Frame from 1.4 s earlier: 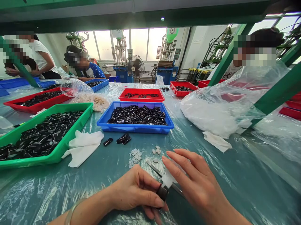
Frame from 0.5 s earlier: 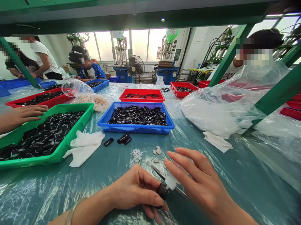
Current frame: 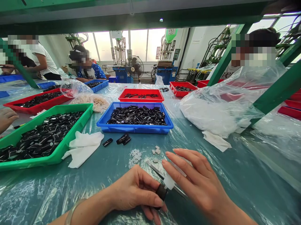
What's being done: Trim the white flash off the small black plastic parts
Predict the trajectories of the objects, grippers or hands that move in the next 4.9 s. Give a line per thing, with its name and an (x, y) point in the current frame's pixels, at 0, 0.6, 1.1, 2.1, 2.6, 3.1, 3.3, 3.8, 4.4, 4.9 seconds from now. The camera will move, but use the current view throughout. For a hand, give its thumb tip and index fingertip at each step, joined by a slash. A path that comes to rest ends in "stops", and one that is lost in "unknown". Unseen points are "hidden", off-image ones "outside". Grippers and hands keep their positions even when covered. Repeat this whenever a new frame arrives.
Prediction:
small black plastic part: (162, 192) (163, 193) (162, 194) (163, 196) (163, 197) (162, 196) (163, 197) stops
left hand: (165, 204)/(168, 209) (165, 205)/(169, 209) (164, 206)/(168, 209) (165, 207)/(168, 211) (164, 207)/(168, 211) (164, 207)/(167, 210) (164, 207)/(168, 210) (165, 210)/(168, 212) (164, 208)/(168, 211) (165, 211)/(169, 211)
right hand: (182, 172)/(164, 165) (179, 172)/(164, 164) (179, 173)/(163, 166) (180, 173)/(163, 164) (180, 175)/(163, 168) (181, 176)/(165, 169) (182, 177)/(164, 168) (182, 175)/(164, 168) (184, 178)/(165, 170) (183, 178)/(164, 167)

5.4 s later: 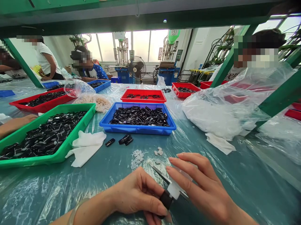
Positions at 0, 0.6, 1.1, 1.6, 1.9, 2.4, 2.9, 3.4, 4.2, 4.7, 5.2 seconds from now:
small translucent squeeze bottle: (176, 185) (174, 182) (179, 155) (181, 152) stops
small black plastic part: (166, 200) (167, 200) (151, 167) (146, 158) (150, 162) (155, 169) (159, 178) (158, 178) (156, 172) (135, 148) (139, 153)
tiny white plastic insert: hidden hidden hidden hidden hidden hidden (161, 173) (160, 173) (157, 167) (135, 141) (139, 146)
left hand: (169, 213)/(173, 214) (170, 213)/(172, 214) (157, 177)/(160, 167) (154, 165)/(153, 159) (154, 167)/(159, 164) (161, 174)/(163, 173) (164, 186)/(167, 186) (162, 186)/(167, 188) (159, 179)/(160, 182) (139, 145)/(143, 149) (140, 147)/(146, 153)
right hand: (186, 179)/(168, 172) (186, 179)/(167, 169) (174, 156)/(173, 146) (179, 148)/(190, 133) (167, 165)/(156, 163) (161, 162)/(161, 173) (169, 172)/(161, 178) (167, 177)/(155, 182) (162, 176)/(154, 172) (149, 163)/(144, 168) (151, 156)/(150, 166)

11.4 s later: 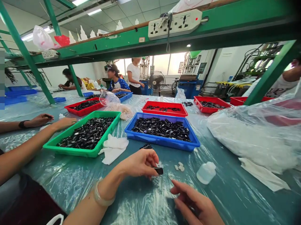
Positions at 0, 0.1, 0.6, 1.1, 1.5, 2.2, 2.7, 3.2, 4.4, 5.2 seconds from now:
small translucent squeeze bottle: (206, 173) (206, 173) (206, 173) (206, 173) (206, 173) (204, 172) (199, 176) (197, 182) (198, 187) (197, 186)
small black plastic part: (159, 171) (166, 182) (170, 188) (174, 187) (173, 190) (173, 180) (177, 190) (179, 194) (181, 198) (181, 200)
left hand: (157, 174)/(157, 164) (167, 188)/(162, 177) (174, 195)/(175, 182) (178, 181)/(177, 186) (179, 178)/(179, 187) (181, 191)/(180, 183) (185, 205)/(183, 202) (186, 209)/(184, 209) (186, 213)/(182, 214) (186, 213)/(181, 215)
right hand: (176, 198)/(169, 181) (176, 197)/(169, 182) (173, 195)/(173, 194) (174, 194)/(174, 194) (171, 196)/(172, 206) (199, 178)/(198, 161) (203, 179)/(192, 166) (211, 181)/(190, 173) (207, 187)/(191, 179) (208, 191)/(190, 181)

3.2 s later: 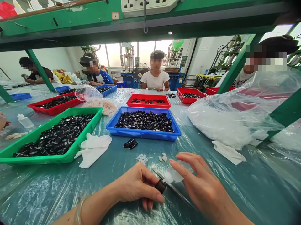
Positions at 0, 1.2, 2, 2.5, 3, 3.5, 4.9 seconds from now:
small translucent squeeze bottle: (176, 174) (177, 179) (176, 178) (176, 177) (177, 180) (178, 181) (183, 162)
small black plastic part: (161, 187) (162, 191) (162, 192) (163, 194) (163, 194) (162, 194) (160, 187)
left hand: (166, 201)/(165, 200) (166, 205)/(163, 206) (166, 205)/(162, 207) (167, 207)/(162, 209) (166, 208)/(162, 210) (167, 209)/(164, 210) (167, 202)/(167, 197)
right hand: (189, 168)/(171, 164) (186, 175)/(171, 170) (186, 179)/(170, 173) (186, 176)/(172, 170) (186, 175)/(172, 173) (190, 182)/(172, 174) (177, 167)/(177, 155)

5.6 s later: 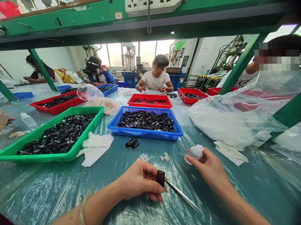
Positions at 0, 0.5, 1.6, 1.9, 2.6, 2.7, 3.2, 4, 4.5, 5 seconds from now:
small black plastic part: (161, 178) (159, 173) (160, 172) (162, 181) (160, 174) (160, 173) (161, 175) (164, 185) stops
tiny white plastic insert: hidden hidden hidden hidden (171, 169) (172, 168) (171, 169) (167, 180) (166, 181) (165, 179)
left hand: (168, 192)/(167, 189) (165, 184)/(165, 181) (166, 179)/(167, 179) (168, 189)/(169, 181) (165, 176)/(167, 181) (164, 170)/(166, 180) (165, 178)/(167, 182) (169, 194)/(173, 194) (170, 193)/(172, 196) (170, 192)/(168, 198)
right hand: (187, 154)/(190, 151) (185, 155)/(190, 149) (172, 162)/(167, 165) (173, 163)/(168, 167) (172, 169)/(171, 169) (171, 169)/(169, 166) (173, 170)/(169, 165) (170, 181)/(163, 180) (171, 182)/(161, 184) (170, 180)/(159, 184)

